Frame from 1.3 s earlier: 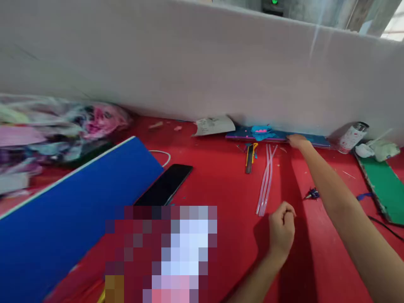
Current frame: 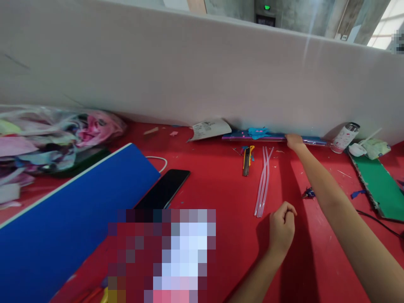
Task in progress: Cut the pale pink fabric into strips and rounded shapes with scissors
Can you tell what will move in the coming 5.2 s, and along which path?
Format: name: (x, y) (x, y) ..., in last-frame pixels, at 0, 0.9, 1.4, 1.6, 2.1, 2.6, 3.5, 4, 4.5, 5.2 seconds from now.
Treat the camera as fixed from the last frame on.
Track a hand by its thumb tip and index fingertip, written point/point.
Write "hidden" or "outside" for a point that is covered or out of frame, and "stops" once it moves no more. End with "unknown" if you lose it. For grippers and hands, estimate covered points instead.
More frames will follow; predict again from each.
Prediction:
clear plastic pack of colored fabric sheets: (276, 138) (302, 128) (304, 182) (294, 200) (285, 213) (268, 193) (260, 191) (265, 199) (280, 203) (285, 213)
left hand: (289, 216)/(295, 219) (291, 211)/(296, 214) (297, 202)/(294, 186) (287, 195)/(299, 191) (257, 180)/(273, 181) (243, 181)/(247, 174) (235, 182)/(240, 175) (237, 180)/(241, 172) (256, 184)/(252, 168) (243, 225)/(216, 190)
right hand: (284, 143)/(286, 139) (319, 128)/(309, 120) (337, 194)/(325, 177) (319, 220)/(307, 201) (314, 284)/(300, 270) (353, 299)/outside (366, 275)/(351, 256) (342, 266)/(331, 252) (354, 253)/(343, 256) (345, 281)/(336, 261)

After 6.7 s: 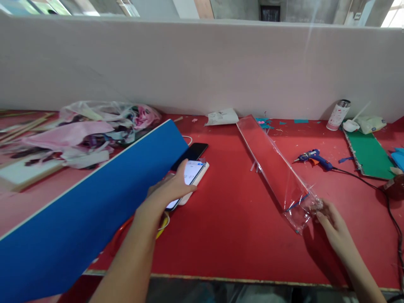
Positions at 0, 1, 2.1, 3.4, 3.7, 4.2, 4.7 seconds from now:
right hand: (317, 212)/(314, 203) (318, 212)/(315, 204) (314, 213)/(313, 198) (327, 199)/(326, 204) (324, 201)/(324, 207) (327, 199)/(327, 205) (327, 196)/(328, 194)

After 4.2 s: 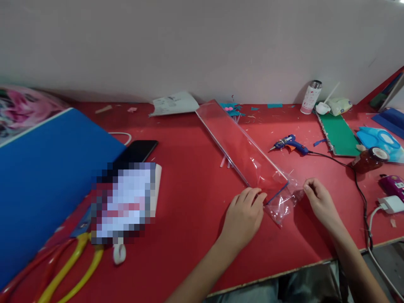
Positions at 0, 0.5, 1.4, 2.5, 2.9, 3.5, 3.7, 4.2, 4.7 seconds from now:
clear plastic pack of colored fabric sheets: (246, 158) (246, 157) (245, 161) (279, 175) (282, 176) (282, 174) (278, 174) (282, 175) (288, 177)
left hand: (258, 204)/(265, 196) (263, 204)/(264, 199) (252, 198)/(255, 188) (212, 158)/(201, 145) (204, 155)/(199, 151) (193, 152)/(194, 152) (189, 150)/(190, 148) (204, 152)/(201, 160) (216, 155)/(222, 152)
right hand: (305, 185)/(306, 191) (306, 182)/(306, 180) (278, 187)/(277, 178) (342, 174)/(347, 162) (263, 184)/(256, 172) (257, 180)/(252, 164) (261, 180)/(252, 168) (271, 183)/(260, 170) (270, 186)/(261, 171)

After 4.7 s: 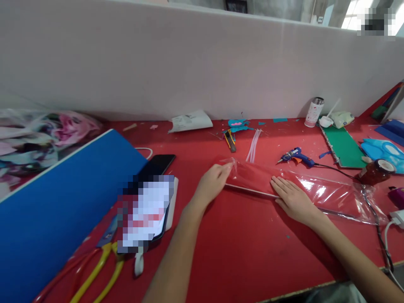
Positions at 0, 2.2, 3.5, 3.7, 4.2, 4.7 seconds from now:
right hand: (279, 198)/(270, 183) (234, 163)/(226, 167) (232, 163)/(227, 166) (232, 162)/(225, 165) (219, 180)/(216, 157) (220, 177)/(218, 155)

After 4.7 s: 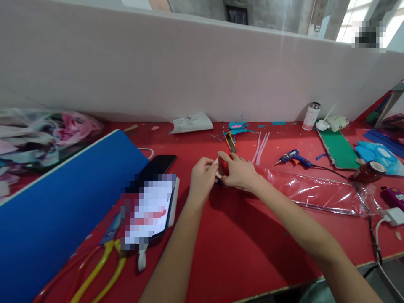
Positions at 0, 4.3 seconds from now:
left hand: (220, 164)/(216, 166) (287, 174)/(296, 164)
right hand: (221, 176)/(220, 155) (272, 168)/(269, 164)

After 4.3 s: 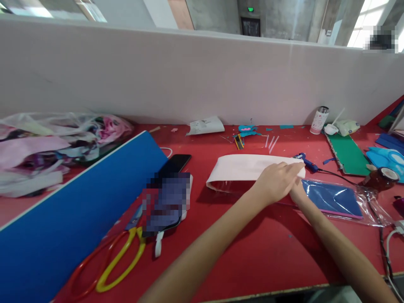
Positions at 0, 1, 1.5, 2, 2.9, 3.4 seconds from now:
clear plastic pack of colored fabric sheets: (309, 196) (302, 193) (292, 195) (291, 193) (298, 196) (298, 196)
pale pink fabric sheet: (249, 167) (293, 135) (290, 121) (283, 125) (269, 160) hidden
left hand: (291, 177)/(301, 166) (241, 173)/(238, 161) (228, 178)/(230, 169) (235, 178)/(229, 170) (225, 171)/(230, 170) unknown
right hand: (277, 170)/(274, 166) (321, 120)/(316, 119) (313, 99)/(318, 97) unknown

